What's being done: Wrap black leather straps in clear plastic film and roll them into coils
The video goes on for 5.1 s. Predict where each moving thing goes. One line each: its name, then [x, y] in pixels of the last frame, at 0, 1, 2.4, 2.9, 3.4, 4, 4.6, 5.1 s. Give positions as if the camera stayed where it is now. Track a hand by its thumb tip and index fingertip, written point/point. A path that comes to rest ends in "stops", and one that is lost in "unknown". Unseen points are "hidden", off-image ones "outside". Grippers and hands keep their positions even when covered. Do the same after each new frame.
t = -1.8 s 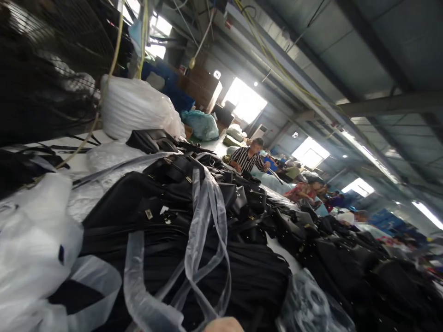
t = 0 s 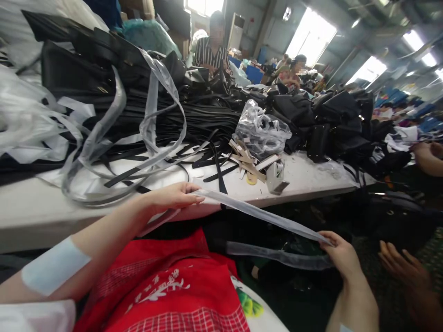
black strap in clear plastic sleeve: [260, 214] [219, 233] [249, 205] [239, 207] [229, 208] [226, 214] [205, 187] [218, 202]
left hand: [204, 201]/[200, 205] [172, 225]/[161, 241] [233, 219]/[226, 225] unknown
right hand: [317, 243]/[313, 237] [253, 237]/[258, 244] [257, 200]/[251, 218] unknown

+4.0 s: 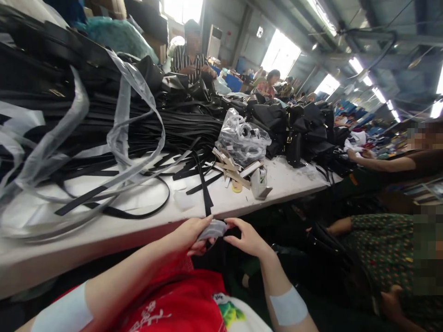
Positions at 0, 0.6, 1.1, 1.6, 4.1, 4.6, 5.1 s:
black strap in clear plastic sleeve: [213, 230] [189, 204] [204, 218] [192, 197] hidden [196, 270] [195, 274]
left hand: [214, 216]/[212, 242] [173, 169]/[184, 172] [199, 200]/[196, 231] [175, 170]/[182, 172] unknown
right hand: [227, 237]/[225, 222] [213, 268]/[204, 272] [230, 225]/[223, 230] [208, 249]/[206, 261] unknown

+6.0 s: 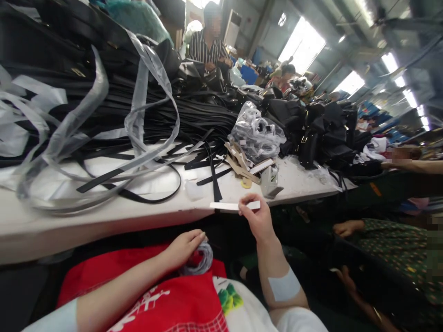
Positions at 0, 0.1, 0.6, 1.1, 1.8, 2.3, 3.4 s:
white paper strip: [234, 206] [226, 230] [218, 239] [211, 247] [208, 243] [202, 246] hidden
left hand: [207, 233]/[206, 243] [207, 231]/[206, 242] [208, 235]/[203, 247] [212, 249]/[206, 254] [208, 245]/[202, 249] [206, 243]/[207, 244] unknown
right hand: [241, 202]/[242, 200] [230, 227]/[230, 218] [205, 258]/[195, 251] [210, 235]/[212, 239] [209, 244]/[206, 249] [210, 254]/[199, 239] [280, 193]/[276, 197]

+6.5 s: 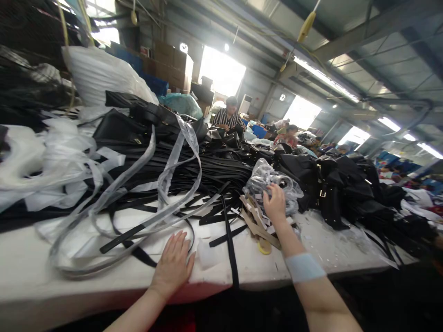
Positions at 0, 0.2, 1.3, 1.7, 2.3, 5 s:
black strap in clear plastic sleeve: [271, 189] [284, 184] stops
black strap in clear plastic sleeve: [188, 196] [188, 196] [277, 315] [255, 293] outside hidden
right hand: [266, 194]/[267, 189] [229, 244]/[227, 238] [285, 275]/[271, 270] outside/[362, 320] outside unknown

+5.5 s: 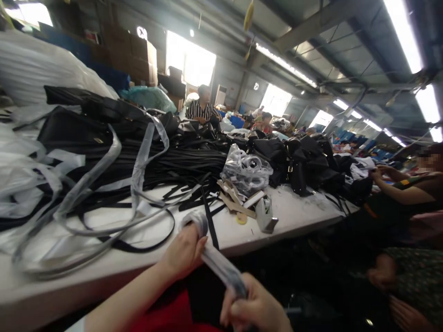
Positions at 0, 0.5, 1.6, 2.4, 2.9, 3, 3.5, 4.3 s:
black strap in clear plastic sleeve: [213, 254] [210, 280] [220, 256] outside [194, 325] [194, 320] [186, 328] outside
white paper strip: hidden hidden hidden hidden hidden hidden [224, 201] [207, 281]
left hand: [208, 237]/[204, 239] [213, 262]/[207, 293] [216, 259]/[205, 277] [209, 288]/[216, 282] [202, 300]/[199, 313] [199, 297]/[193, 309] [198, 296]/[192, 311] [194, 289]/[195, 304]
right hand: [233, 295]/[227, 308] [226, 270]/[226, 284] [249, 245]/[240, 237] [199, 312]/[201, 314] [231, 224]/[228, 218] [236, 213]/[231, 204] [231, 216]/[228, 206] [216, 267]/[216, 275]

